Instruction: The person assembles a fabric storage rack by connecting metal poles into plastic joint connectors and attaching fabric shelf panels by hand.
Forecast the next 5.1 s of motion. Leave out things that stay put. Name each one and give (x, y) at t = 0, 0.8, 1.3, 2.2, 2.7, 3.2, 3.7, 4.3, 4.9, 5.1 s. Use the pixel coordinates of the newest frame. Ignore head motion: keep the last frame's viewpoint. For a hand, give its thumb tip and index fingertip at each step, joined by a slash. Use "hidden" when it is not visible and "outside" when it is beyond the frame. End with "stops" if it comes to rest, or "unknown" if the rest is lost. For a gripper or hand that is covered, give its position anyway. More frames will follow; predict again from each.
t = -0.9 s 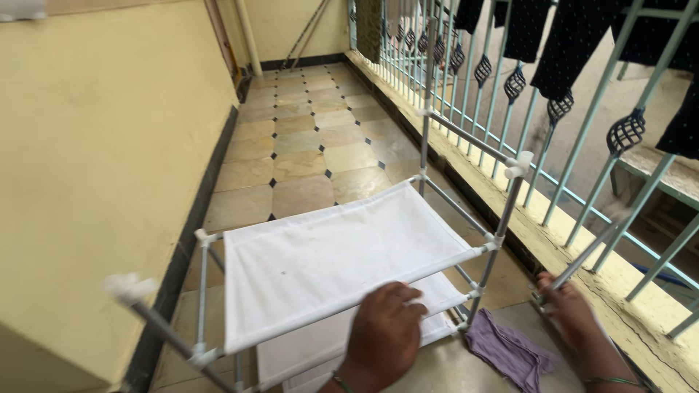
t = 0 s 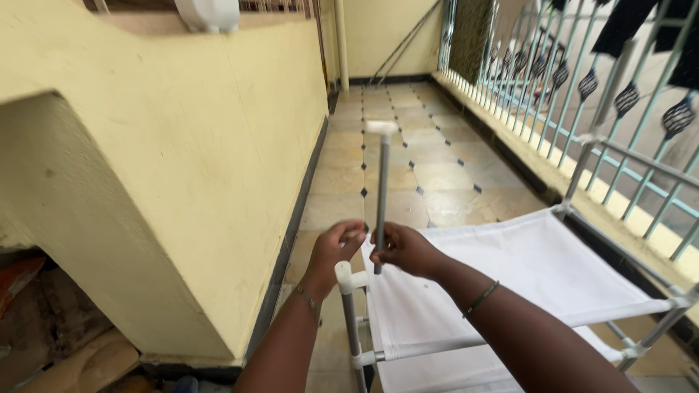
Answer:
grey metal pole with white connector: (382, 194) (353, 169) (357, 173) (346, 177) (346, 175) (350, 177) (353, 178) (350, 178) (338, 177) (336, 178)
left hand: (363, 236)/(361, 226) (335, 204)/(336, 194) (345, 242)/(346, 231) (349, 246)/(350, 236) (352, 243)/(353, 239) (354, 243)/(353, 241) (353, 243)/(352, 241) (354, 242)/(352, 242) (348, 242)/(345, 241) (347, 241)/(345, 245)
right hand: (378, 256)/(375, 244) (355, 219)/(355, 210) (351, 216)/(347, 207) (341, 227)/(343, 218) (343, 229)/(348, 219) (346, 225)/(343, 222) (344, 224)/(345, 221) (343, 227)/(349, 221) (335, 226)/(339, 227) (333, 224)/(339, 226)

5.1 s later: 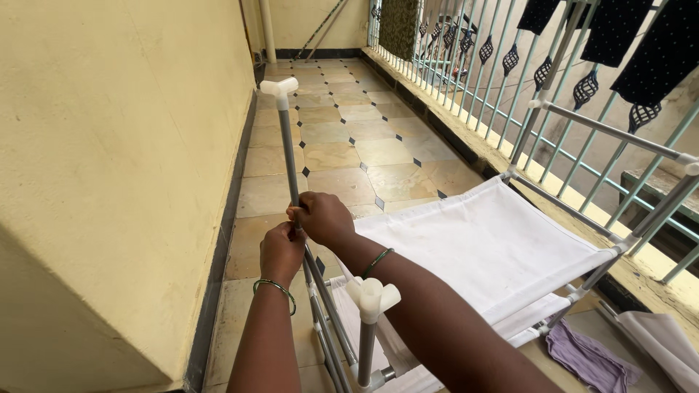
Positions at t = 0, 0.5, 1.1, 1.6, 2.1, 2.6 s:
grey metal pole with white connector: (288, 155) (291, 158) (290, 159) (288, 160) (304, 123) (327, 207)
left hand: (305, 230)/(302, 234) (299, 231)/(300, 231) (304, 234)/(303, 235) (302, 236)/(304, 237) (304, 233)/(305, 236) (293, 209)/(290, 201)
right hand: (289, 210)/(296, 213) (290, 211)/(299, 213) (293, 213)/(304, 214) (290, 213)/(303, 213) (312, 159)/(317, 173) (348, 246)/(354, 244)

